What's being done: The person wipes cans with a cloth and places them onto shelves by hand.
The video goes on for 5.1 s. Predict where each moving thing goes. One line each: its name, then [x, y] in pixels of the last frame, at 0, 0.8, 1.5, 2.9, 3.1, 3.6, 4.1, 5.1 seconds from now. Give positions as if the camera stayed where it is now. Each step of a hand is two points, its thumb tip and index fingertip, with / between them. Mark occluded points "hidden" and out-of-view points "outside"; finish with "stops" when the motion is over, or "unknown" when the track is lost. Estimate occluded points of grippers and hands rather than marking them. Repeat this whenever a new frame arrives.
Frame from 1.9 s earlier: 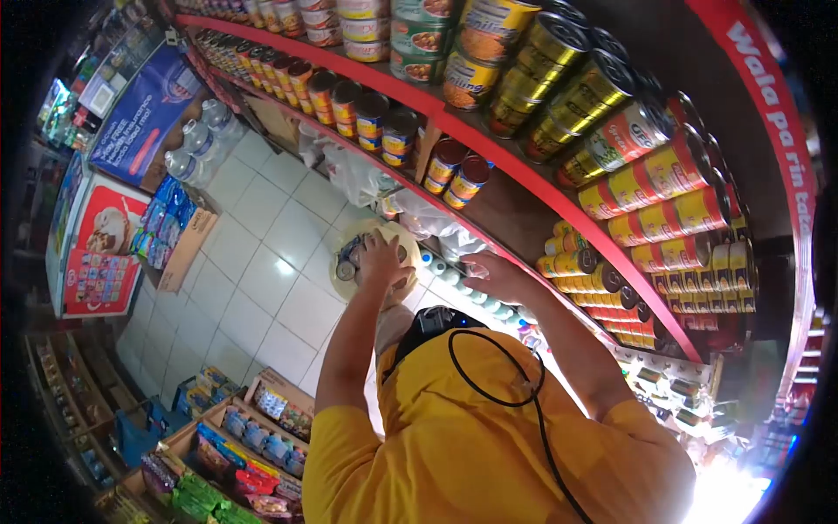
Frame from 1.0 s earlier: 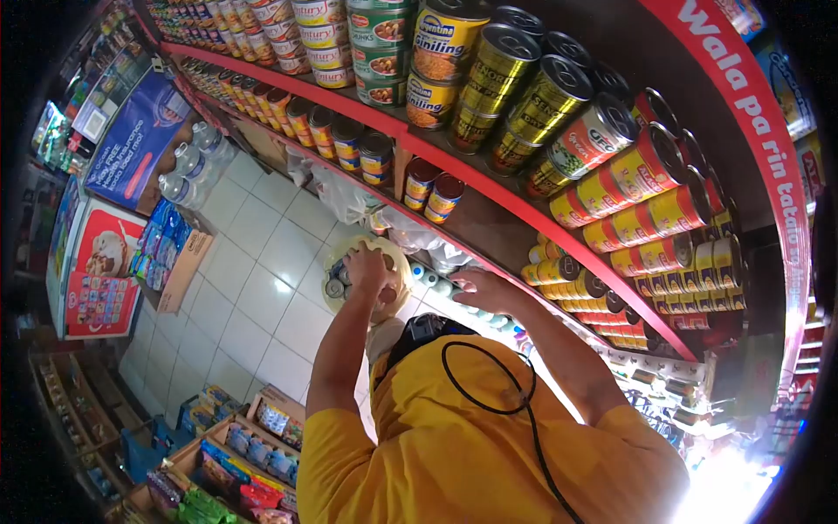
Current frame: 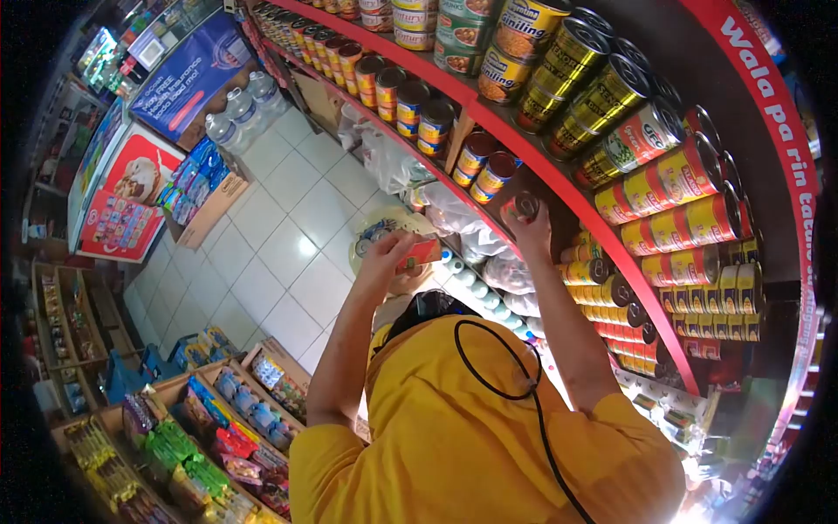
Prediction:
small red can: [521, 207] [501, 203] stops
small red can: [420, 253] [457, 254] [530, 225] [519, 221] stops
small red can: hidden hidden [416, 219] [495, 260] [516, 259] [537, 240] stops
left hand: [410, 237]/[419, 242] [453, 261]/[451, 231] [429, 220]/[414, 203] [492, 273]/[492, 237] [500, 265]/[501, 220] [377, 239]/[366, 219] [371, 245]/[386, 226] [509, 246]/[517, 220]
right hand: [504, 212]/[525, 201] [501, 226]/[518, 205] [518, 232]/[532, 211] [487, 282]/[496, 235] [523, 260]/[535, 237] [529, 238]/[552, 223] [528, 243]/[558, 213] [510, 257]/[504, 211]

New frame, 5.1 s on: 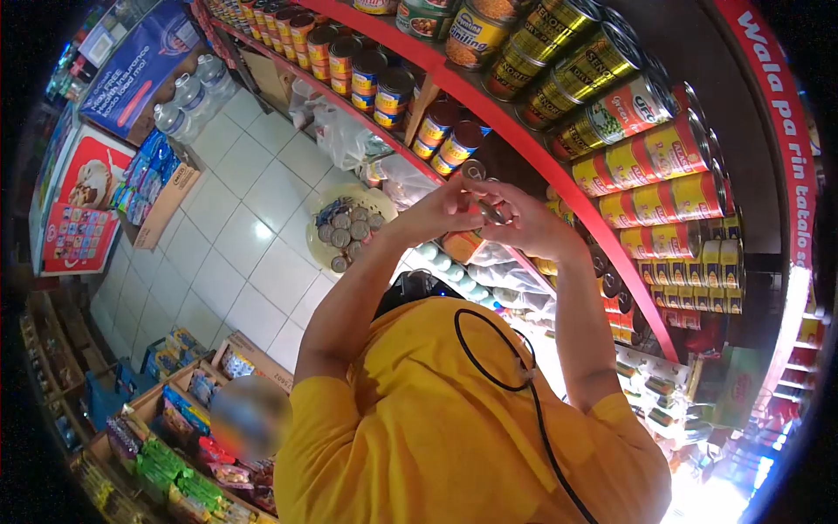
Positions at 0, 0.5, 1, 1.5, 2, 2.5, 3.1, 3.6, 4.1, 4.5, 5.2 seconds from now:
small red can: [487, 214] [535, 183] [518, 226] stops
small red can: hidden hidden hidden hidden hidden hidden [387, 209] [477, 210] [490, 154] stops
small red can: hidden hidden hidden hidden hidden hidden hidden [431, 230] [395, 234] [384, 239] [395, 239]
left hand: [481, 221]/[486, 192] [475, 179]/[465, 163] [472, 201]/[465, 179] [467, 204]/[460, 183] [386, 204]/[372, 189] [381, 226]/[347, 218] [390, 217]/[363, 210] [452, 220]/[430, 226] [389, 212]/[387, 227] [374, 216]/[377, 234] [380, 211]/[391, 230]
right hand: [483, 233]/[474, 184] [543, 192]/[549, 182] [527, 225]/[534, 197] [523, 242]/[528, 186] [522, 243]/[526, 182] [502, 261]/[512, 193] [435, 251]/[431, 194] [462, 232]/[473, 197] [485, 146]/[501, 127] [484, 155]/[500, 131] [481, 155]/[501, 121]

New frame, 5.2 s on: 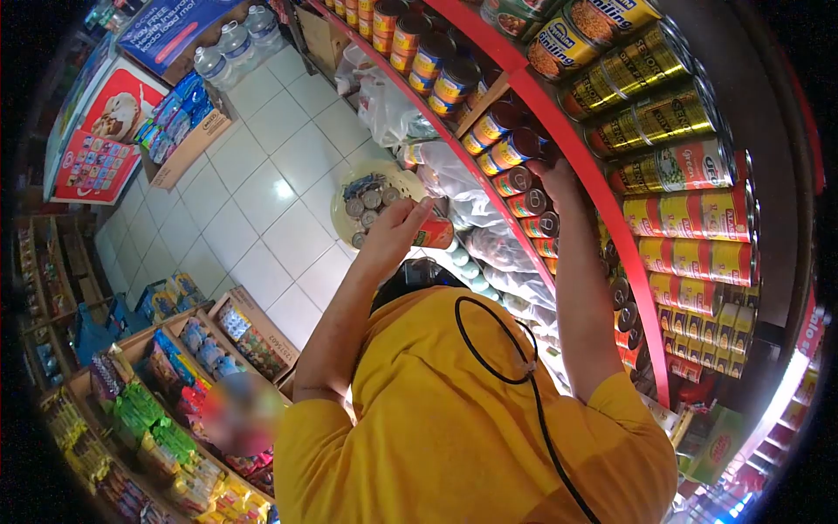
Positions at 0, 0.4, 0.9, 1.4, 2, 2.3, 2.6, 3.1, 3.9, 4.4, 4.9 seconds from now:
small red can: [433, 232] [440, 231] [518, 220] [561, 185] [551, 166] [544, 170] [546, 175] [549, 186] stops
small red can: hidden hidden hidden hidden hidden hidden hidden hidden [392, 221] [559, 212] [569, 205]
left hand: [425, 201]/[429, 222] [433, 205]/[436, 219] [527, 222]/[511, 183] [487, 203]/[481, 178] [454, 201]/[452, 190] [400, 191]/[397, 184] [361, 212]/[354, 192] [393, 224]/[392, 214] [411, 231]/[388, 200] [499, 223]/[478, 166] [371, 213]/[353, 199]
right hand: [530, 163]/[555, 134] [537, 164]/[561, 139] [510, 239]/[520, 190] [553, 181]/[572, 166] [545, 161]/[558, 146] [538, 160]/[546, 156] [547, 173]/[559, 161] [506, 230]/[518, 203] [456, 258]/[451, 223] [554, 211]/[573, 184] [566, 198]/[582, 194]

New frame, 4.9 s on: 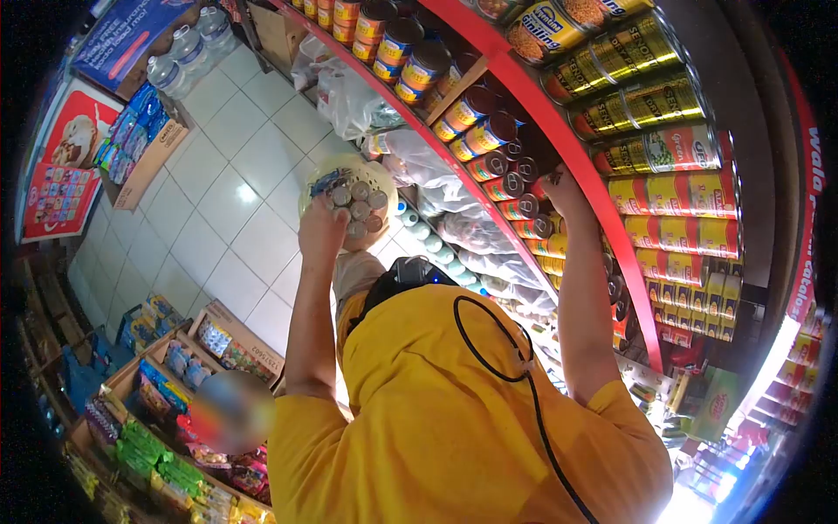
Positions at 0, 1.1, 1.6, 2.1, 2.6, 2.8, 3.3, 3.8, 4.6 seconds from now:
small red can: hidden [368, 228] [500, 214] [531, 193] [563, 198] [560, 201] [554, 205] hidden hidden
left hand: [344, 212]/[324, 199] [376, 241]/[360, 229] [509, 232]/[501, 178] [505, 187]/[495, 168] [500, 196]/[485, 166] [499, 200]/[490, 179] [496, 201]/[495, 187] [513, 220]/[526, 200] [529, 212]/[541, 197]
right hand: [543, 178]/[559, 173] [517, 205]/[535, 173] [515, 207]/[504, 184] [542, 203]/[551, 180] [561, 194]/[574, 180] [555, 200]/[566, 185] [549, 217]/[555, 198] [540, 233]/[556, 210] [530, 229]/[553, 211]

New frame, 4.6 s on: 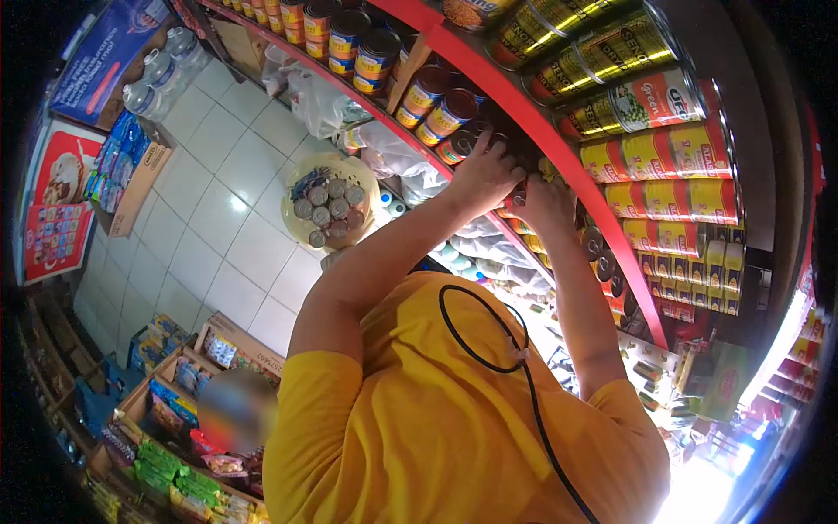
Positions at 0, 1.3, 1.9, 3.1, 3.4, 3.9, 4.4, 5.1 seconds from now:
small red can: hidden hidden hidden hidden hidden [330, 230] [459, 196] hidden
small red can: hidden hidden hidden hidden hidden [340, 255] [321, 243] [294, 243]
left hand: [504, 191]/[516, 174] [412, 174]/[396, 152] [322, 216]/[301, 200] [333, 224]/[310, 200] [327, 226]/[311, 202] [335, 276]/[314, 234] [279, 263]/[313, 200] [254, 227]/[297, 201]
right hand: [508, 208]/[531, 187] [538, 172]/[548, 150] [511, 190]/[528, 147] [486, 225]/[489, 179] [484, 227]/[485, 187] [393, 217]/[382, 191] [473, 200]/[434, 172] [524, 102]/[533, 92]

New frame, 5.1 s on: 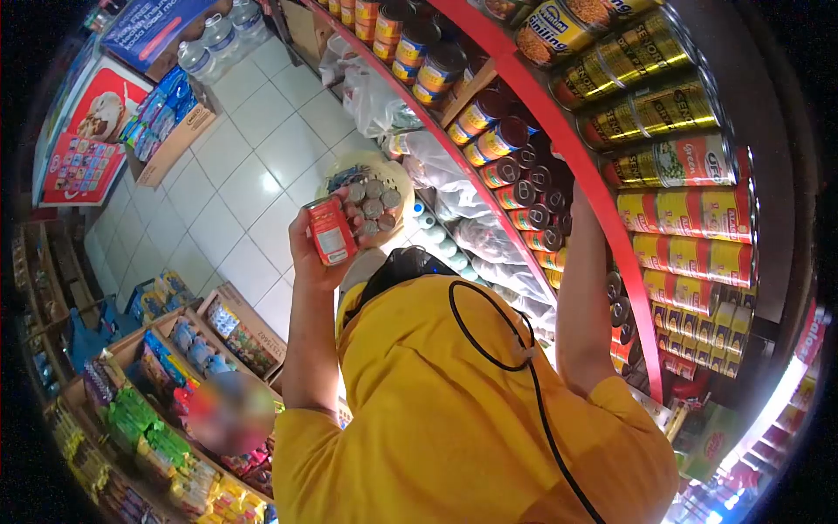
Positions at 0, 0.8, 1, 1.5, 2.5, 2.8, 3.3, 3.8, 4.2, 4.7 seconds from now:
small red can: [331, 231] [326, 237] [329, 238] [363, 226] [558, 163] hidden hidden hidden hidden hidden
small red can: hidden hidden hidden hidden hidden hidden hidden hidden [366, 217] [428, 211]
small red can: hidden hidden hidden hidden hidden hidden hidden hidden [385, 213] [486, 208]
left hand: [295, 207]/[343, 191] [294, 215]/[341, 200] [296, 216]/[342, 200] [335, 198]/[379, 192] [348, 180]/[350, 171] [338, 207]/[313, 207] [380, 216]/[360, 176] [384, 214]/[364, 192] [383, 226]/[361, 202] [444, 242]/[418, 207]
right hand: [572, 141]/[582, 133] [540, 129]/[551, 121] [540, 129]/[551, 121] [540, 132]/[553, 123] [565, 152]/[577, 143] [549, 154]/[564, 144] [549, 166]/[570, 148] [537, 198]/[557, 176] [459, 241]/[457, 208] [475, 227]/[487, 178]

